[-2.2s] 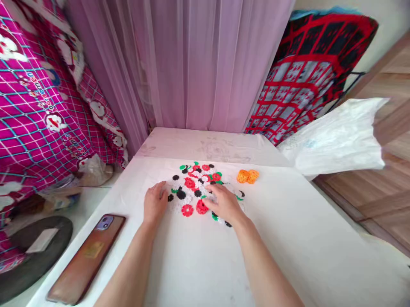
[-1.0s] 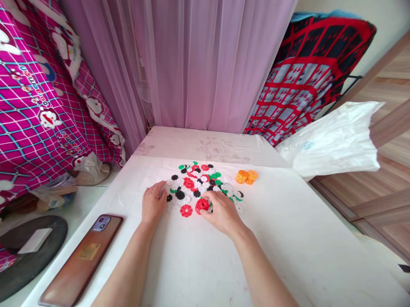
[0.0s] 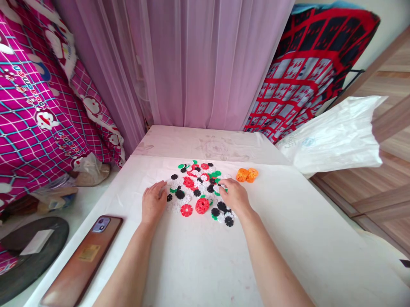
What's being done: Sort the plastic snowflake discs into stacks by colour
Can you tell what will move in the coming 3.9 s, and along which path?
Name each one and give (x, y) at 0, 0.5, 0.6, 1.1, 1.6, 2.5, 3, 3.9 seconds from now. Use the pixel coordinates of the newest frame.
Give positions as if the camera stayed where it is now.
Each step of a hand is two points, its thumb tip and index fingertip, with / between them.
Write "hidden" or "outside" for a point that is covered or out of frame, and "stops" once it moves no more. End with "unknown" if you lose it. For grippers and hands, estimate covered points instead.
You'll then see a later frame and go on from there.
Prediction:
red snowflake disc: (212, 180) (212, 180) (212, 180) (213, 180) (212, 189) (205, 203) (202, 205) (202, 205)
red snowflake disc: (204, 165) (204, 165) (204, 165) (204, 165) (204, 165) (204, 165) (209, 170) (218, 178)
right hand: (221, 187)/(217, 184) (217, 188)/(214, 189) (217, 185)/(216, 184) (212, 182)/(214, 180) (211, 193)/(213, 181) (206, 207)/(204, 194) (201, 173)/(196, 169) (222, 186)/(217, 184)

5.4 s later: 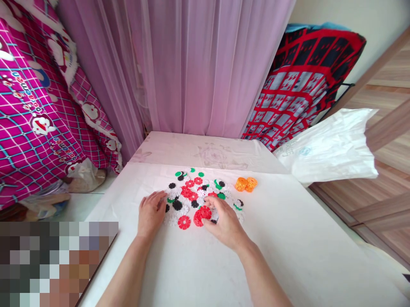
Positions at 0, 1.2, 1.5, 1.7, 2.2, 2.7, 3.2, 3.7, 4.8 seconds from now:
red snowflake disc: (212, 195) (212, 195) (212, 195) (212, 195) (212, 195) (212, 195) (212, 194) (205, 211) (202, 214)
right hand: (208, 220)/(203, 202) (205, 220)/(199, 203) (221, 216)/(215, 221) (217, 220)/(212, 225) (217, 214)/(212, 219) (217, 201)/(216, 203) (212, 197)/(212, 190) (204, 218)/(202, 209) (201, 222)/(199, 213)

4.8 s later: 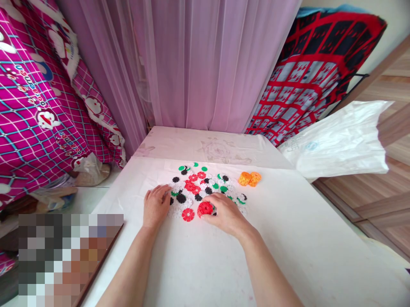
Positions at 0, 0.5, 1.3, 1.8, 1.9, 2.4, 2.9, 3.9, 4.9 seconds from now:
red snowflake disc: hidden hidden hidden hidden hidden (203, 184) (207, 184) (205, 206) (205, 206)
right hand: (205, 214)/(202, 206) (208, 215)/(208, 206) (207, 215)/(204, 203) (204, 187)/(198, 182) (203, 189)/(196, 186) (207, 188)/(202, 186) (207, 188)/(207, 184) (207, 212)/(201, 192) (204, 211)/(200, 198)

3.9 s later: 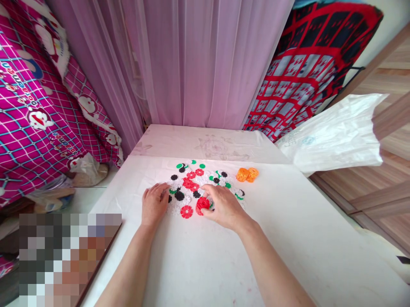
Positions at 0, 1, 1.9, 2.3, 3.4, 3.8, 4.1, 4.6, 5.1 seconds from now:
red snowflake disc: (199, 172) (199, 172) (200, 171) (197, 171) (204, 199) (203, 203) stops
right hand: (206, 208)/(199, 189) (202, 208)/(199, 196) (200, 174)/(198, 171) (196, 173)/(197, 169) (208, 207)/(202, 194) (205, 208)/(200, 194) (204, 208)/(199, 194) (202, 187)/(198, 186) (190, 187)/(191, 181)

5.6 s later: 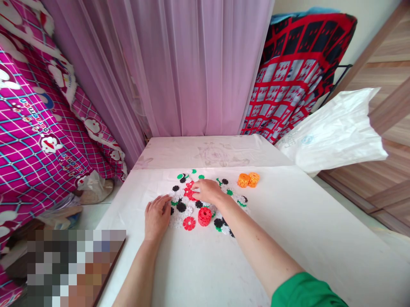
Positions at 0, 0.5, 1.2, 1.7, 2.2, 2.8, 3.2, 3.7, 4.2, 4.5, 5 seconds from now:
red snowflake disc: (194, 195) (195, 190) (205, 211) (205, 214) (205, 214) (205, 214) hidden hidden hidden hidden hidden
red snowflake disc: hidden hidden (197, 197) (197, 197) (196, 196) (204, 193) (205, 209) (207, 212) stops
right hand: (193, 196)/(192, 192) (195, 196)/(194, 188) (206, 218)/(199, 204) (209, 210)/(202, 198) (196, 200)/(199, 195) (206, 190)/(206, 192) (209, 206)/(210, 207) (212, 203)/(211, 206) (210, 205)/(207, 208) (209, 196)/(206, 199) (187, 190)/(189, 184)

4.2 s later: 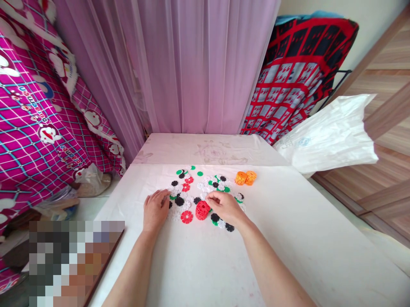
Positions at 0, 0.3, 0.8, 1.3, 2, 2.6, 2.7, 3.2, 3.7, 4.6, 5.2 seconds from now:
red snowflake disc: (189, 180) (189, 180) (189, 180) (191, 181) (205, 204) (203, 208) (203, 208) (203, 208) (203, 208) hidden hidden
red snowflake disc: (186, 188) (186, 188) (186, 188) (186, 188) (186, 188) (186, 188) (186, 188) (185, 186) (209, 188) (203, 208) (204, 206)
left hand: (166, 198)/(171, 193) (166, 198)/(171, 194) (166, 198)/(171, 193) (166, 198)/(171, 194) (166, 198)/(171, 194) (167, 198)/(171, 194) (166, 198)/(171, 194) (167, 198)/(171, 194) (167, 198)/(171, 193) (166, 198)/(170, 193) (193, 215)/(191, 200)
right hand: (207, 200)/(205, 203) (207, 191)/(204, 194) (186, 186)/(188, 180) (190, 186)/(191, 181) (209, 211)/(204, 203) (205, 192)/(200, 192) (199, 189)/(193, 188) (185, 192)/(184, 185) (207, 184)/(209, 186) (204, 200)/(209, 201) (210, 198)/(206, 195)

